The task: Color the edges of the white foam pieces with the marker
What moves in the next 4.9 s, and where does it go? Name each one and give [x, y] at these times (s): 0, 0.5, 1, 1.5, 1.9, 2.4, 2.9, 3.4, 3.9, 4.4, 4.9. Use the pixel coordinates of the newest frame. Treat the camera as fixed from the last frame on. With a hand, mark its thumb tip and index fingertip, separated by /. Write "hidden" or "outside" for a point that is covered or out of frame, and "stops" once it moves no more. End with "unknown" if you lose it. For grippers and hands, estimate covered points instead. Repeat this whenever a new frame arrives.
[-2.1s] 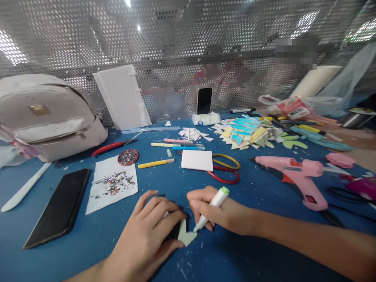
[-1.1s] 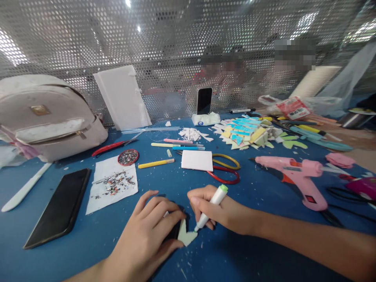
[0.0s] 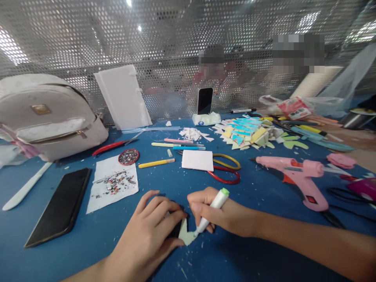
white marker with green end: [212, 211] [209, 212] [212, 211] [210, 208] [211, 208] [212, 208] [212, 210] [209, 209] [210, 214] [211, 220] [208, 213]
right hand: [186, 208]/[201, 226] [184, 211]/[201, 224] [186, 206]/[201, 226] [187, 202]/[202, 226] [188, 200]/[203, 226] [189, 198]/[204, 225] [188, 200]/[205, 227] [186, 205]/[199, 221] [185, 213]/[199, 221] [187, 222]/[199, 228] [187, 222]/[197, 225]

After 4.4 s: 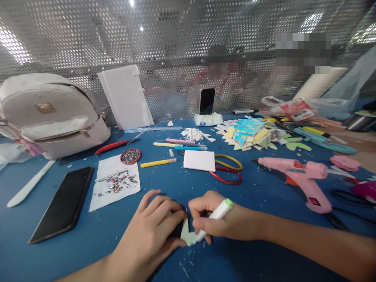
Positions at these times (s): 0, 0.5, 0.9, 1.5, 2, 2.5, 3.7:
white marker with green end: [213, 220] [210, 213] [213, 218] [213, 218] [213, 217] [211, 216] [223, 200]
V-shaped foam piece: [188, 236] [188, 235] [187, 234] [187, 234] [187, 236] [188, 237] [181, 195]
left hand: [192, 241]/[189, 219] [194, 241]/[186, 217] [190, 231]/[184, 218] [188, 231]/[183, 219] [191, 236]/[183, 220] [192, 239]/[182, 221] [172, 211]/[168, 192]
right hand: [189, 222]/[201, 228] [189, 221]/[199, 225] [188, 223]/[201, 228] [188, 219]/[203, 226] [187, 221]/[199, 226] [188, 220]/[202, 227] [205, 184]/[204, 203]

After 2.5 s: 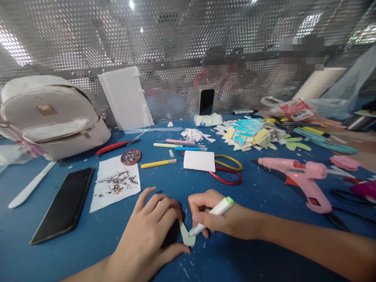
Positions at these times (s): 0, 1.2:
white marker with green end: [211, 216] [223, 200]
V-shaped foam piece: [188, 237] [181, 195]
left hand: [192, 239]/[182, 221] [173, 211]/[168, 193]
right hand: [188, 220]/[203, 228] [205, 184]/[204, 203]

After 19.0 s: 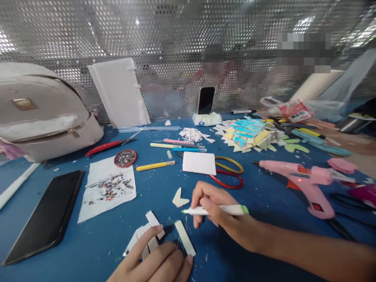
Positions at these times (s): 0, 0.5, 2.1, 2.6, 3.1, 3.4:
white marker with green end: [216, 211] [213, 219] [221, 221] [219, 223] [216, 218] [217, 221]
right hand: [198, 198]/[198, 213] [194, 211]/[192, 216] [201, 204]/[208, 231] [195, 209]/[204, 232] [196, 201]/[203, 222] [195, 205]/[205, 228]

